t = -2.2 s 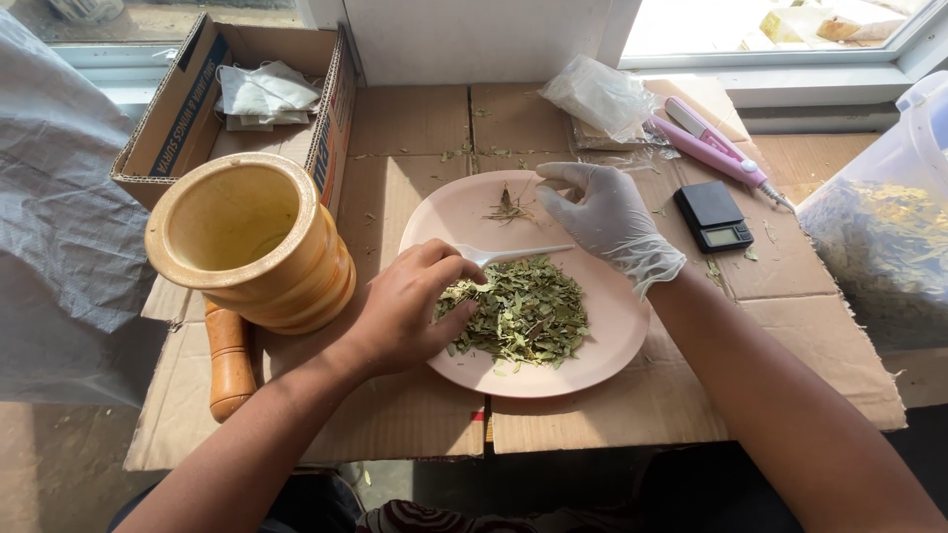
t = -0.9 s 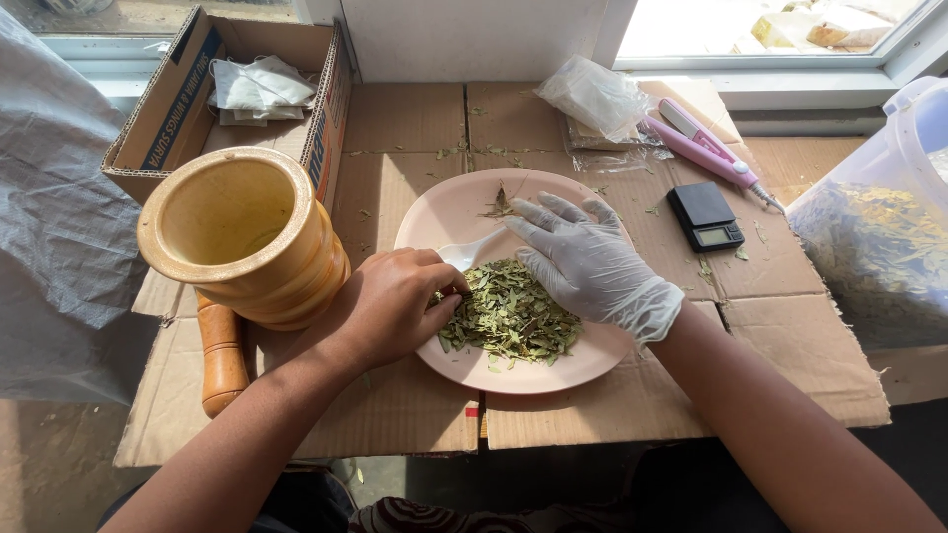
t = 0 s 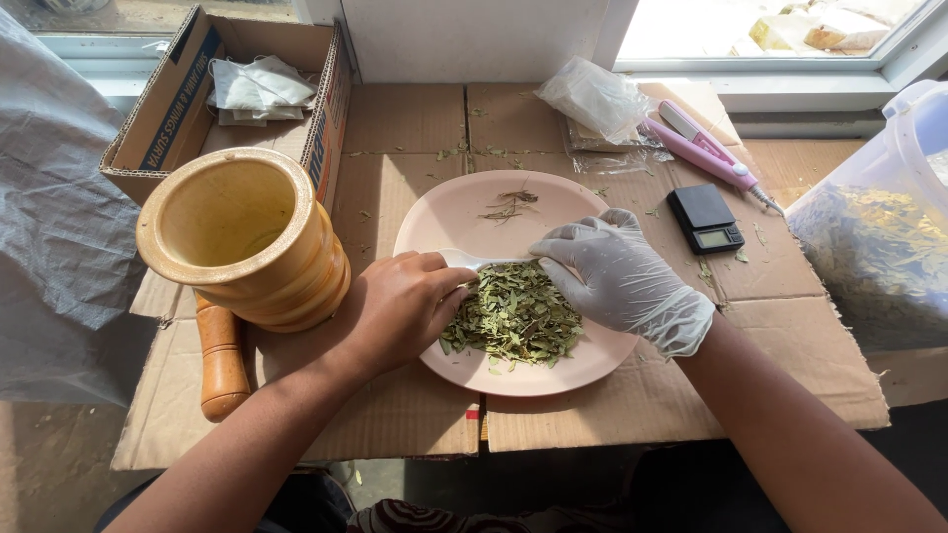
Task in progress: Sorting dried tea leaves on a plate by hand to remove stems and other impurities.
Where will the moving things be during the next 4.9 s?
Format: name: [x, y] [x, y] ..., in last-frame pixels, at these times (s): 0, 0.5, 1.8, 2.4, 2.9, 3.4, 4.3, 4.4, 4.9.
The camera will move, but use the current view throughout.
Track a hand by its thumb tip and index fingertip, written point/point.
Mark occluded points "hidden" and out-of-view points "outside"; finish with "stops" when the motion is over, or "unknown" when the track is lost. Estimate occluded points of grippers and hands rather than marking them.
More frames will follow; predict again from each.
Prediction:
thin dried tea stem: hidden hidden [494, 276] [518, 195] hidden hidden hidden hidden hidden
thin dried tea stem: hidden hidden hidden hidden [488, 267] [498, 261] [560, 238] stops
left hand: [462, 291]/[468, 283] [463, 298]/[461, 290] [479, 291]/[483, 277] [476, 295]/[482, 286] [472, 281]/[479, 275] [471, 274]/[479, 268] [452, 295]/[473, 285] stops
right hand: [543, 263]/[531, 259] [567, 249]/[548, 243] [504, 280]/[495, 265] [519, 210]/[516, 202] [514, 252]/[496, 239] [510, 259]/[501, 241] [572, 237]/[538, 231] [571, 244]/[540, 238] [563, 250]/[580, 243]

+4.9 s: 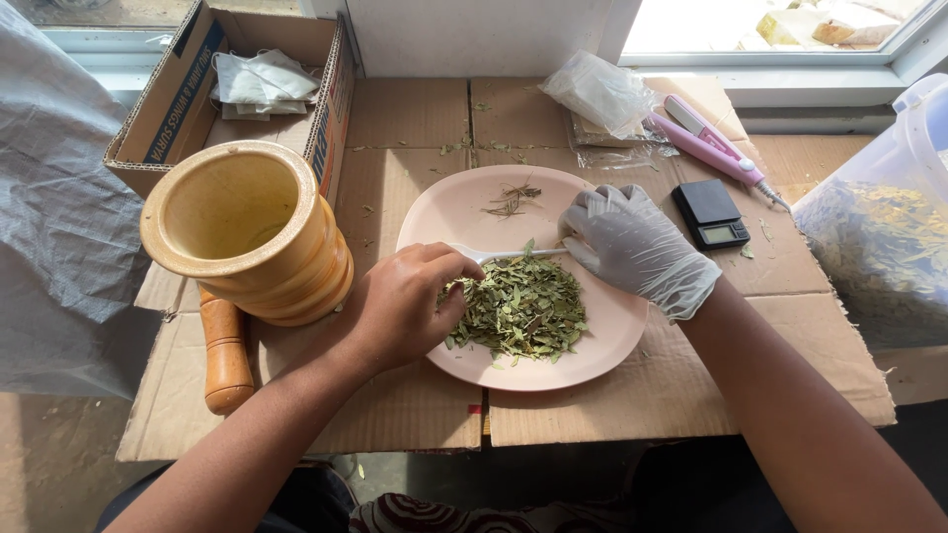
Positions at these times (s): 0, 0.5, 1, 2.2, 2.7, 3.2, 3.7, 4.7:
thin dried tea stem: [564, 234] [555, 226] [537, 190] hidden hidden hidden hidden hidden
left hand: [458, 288]/[476, 279] [459, 289]/[477, 280] [457, 287]/[471, 280] [475, 303]/[481, 279] [477, 303]/[485, 281] [478, 312]/[476, 264] [478, 315]/[479, 277] [474, 300]/[478, 268]
right hand: [567, 246]/[585, 239] [567, 232]/[582, 224] [555, 201]/[541, 179] [561, 250]/[537, 236] [542, 254]/[529, 250] [539, 265]/[517, 260] [536, 277]/[489, 268] [545, 263]/[499, 260]

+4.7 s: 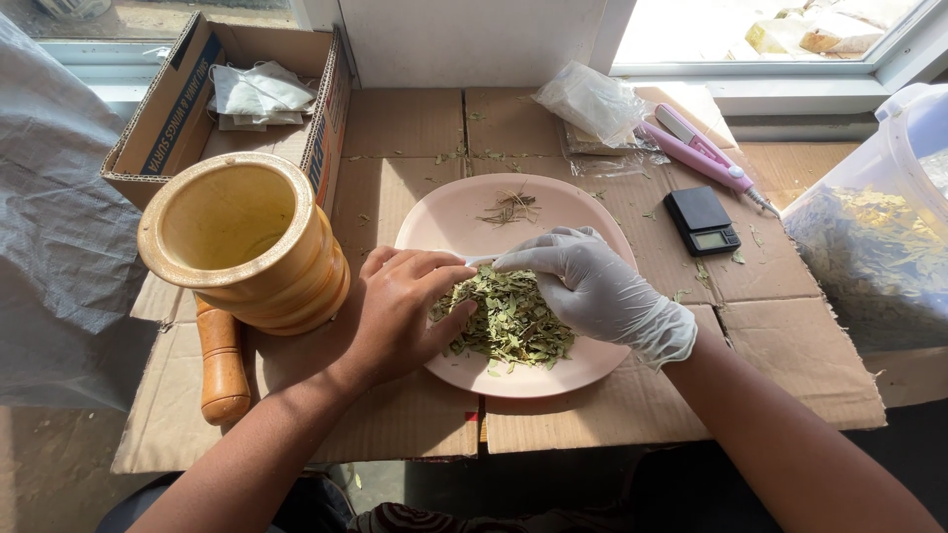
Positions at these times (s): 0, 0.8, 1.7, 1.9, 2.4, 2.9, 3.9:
small dark leaf fragment: hidden hidden hidden hidden [524, 280] [500, 233] [500, 233]
left hand: [469, 307]/[472, 275] [468, 285]/[473, 277] [490, 323]/[496, 312] [494, 328]/[502, 317] [492, 325]/[498, 312] [487, 327]/[498, 306] [473, 311]/[484, 265]
right hand: [539, 271]/[493, 268] [502, 283]/[478, 264] [532, 314]/[523, 312] [528, 335]/[525, 334] [529, 285]/[520, 283] [535, 220]/[523, 199] [525, 289]/[512, 267]

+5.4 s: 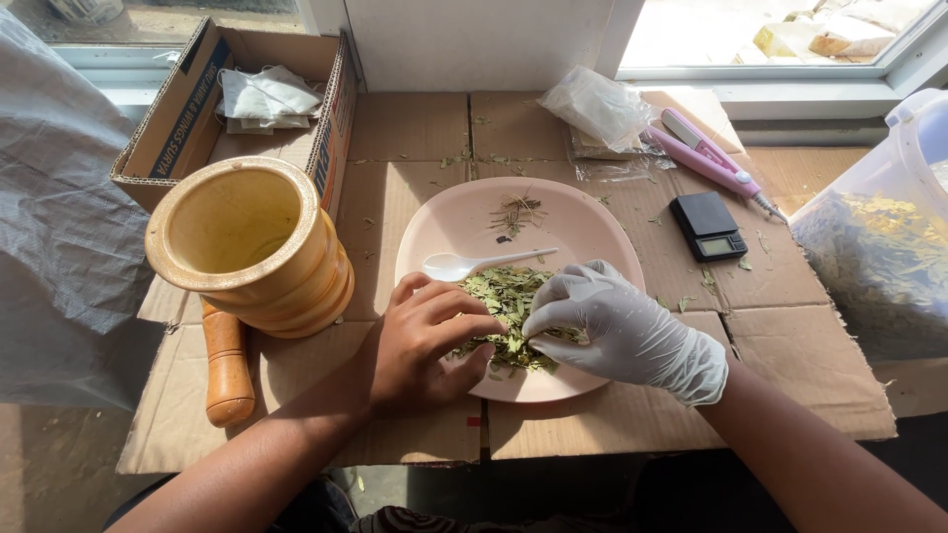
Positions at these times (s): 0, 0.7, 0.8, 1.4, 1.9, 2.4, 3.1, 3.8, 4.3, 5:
thin dried tea stem: hidden [508, 314] [507, 314] [506, 305] [508, 295] [504, 295] [502, 293] [517, 202] hidden hidden
left hand: [492, 346]/[499, 335] [500, 320]/[502, 315] [500, 320]/[499, 316] [499, 311]/[498, 299] [497, 300]/[498, 298] [492, 304]/[491, 301] [491, 304]/[492, 299] [473, 302]/[479, 283] [475, 319]/[485, 293] [482, 326]/[491, 303]
right hand: [533, 343]/[522, 337] [514, 322]/[513, 313] [513, 324]/[512, 314] [516, 313]/[512, 305] [516, 304]/[512, 292] [511, 298]/[507, 290] [510, 296]/[507, 288] [529, 204]/[527, 200] [527, 229]/[512, 229] [518, 304]/[507, 297]

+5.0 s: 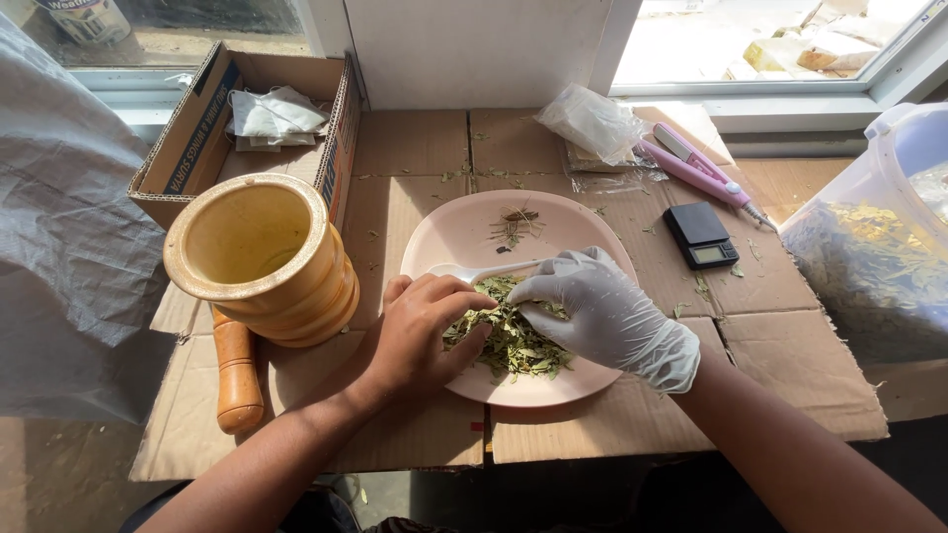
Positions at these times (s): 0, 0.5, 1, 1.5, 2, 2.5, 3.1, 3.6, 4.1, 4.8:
left hand: [484, 333]/[493, 310] [496, 324]/[501, 296] [493, 314]/[498, 306] [492, 311]/[492, 309] [487, 307]/[494, 295] [483, 322]/[485, 306] [480, 323]/[484, 310] [491, 315]/[497, 312] stops
right hand: [519, 311]/[508, 304] [520, 297]/[506, 285] [509, 311]/[494, 286] [514, 312]/[497, 288] [515, 264]/[505, 266] [528, 239]/[517, 230] [527, 311]/[521, 305] [514, 314]/[507, 307] stops

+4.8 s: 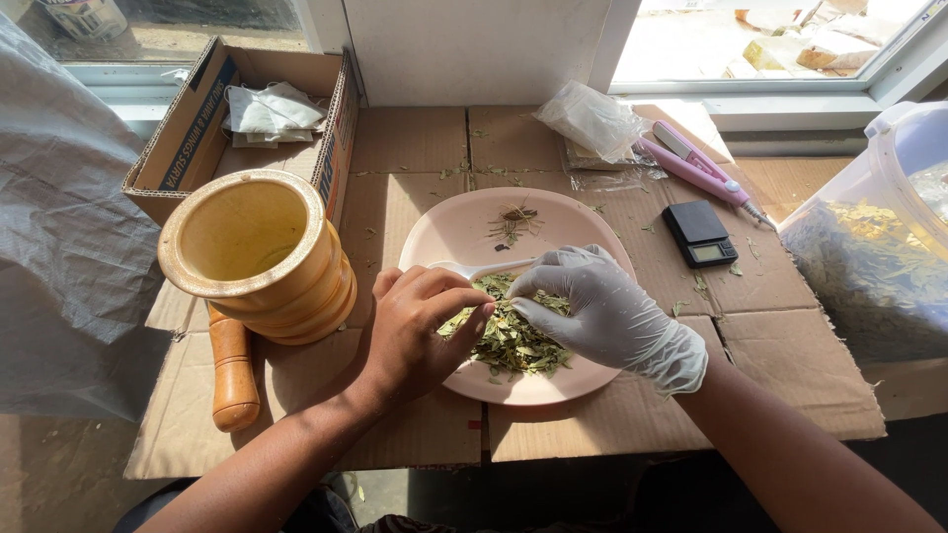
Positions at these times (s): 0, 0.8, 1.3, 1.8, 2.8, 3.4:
left hand: [485, 308]/[489, 309] [485, 331]/[492, 311] [486, 331]/[485, 325] [486, 314]/[487, 313] [491, 334]/[493, 304] [488, 330]/[484, 301]
right hand: [516, 307]/[511, 303] [525, 230]/[524, 219] [522, 260]/[519, 253] [510, 318]/[508, 308] [527, 246]/[519, 247] [538, 239]/[529, 233]

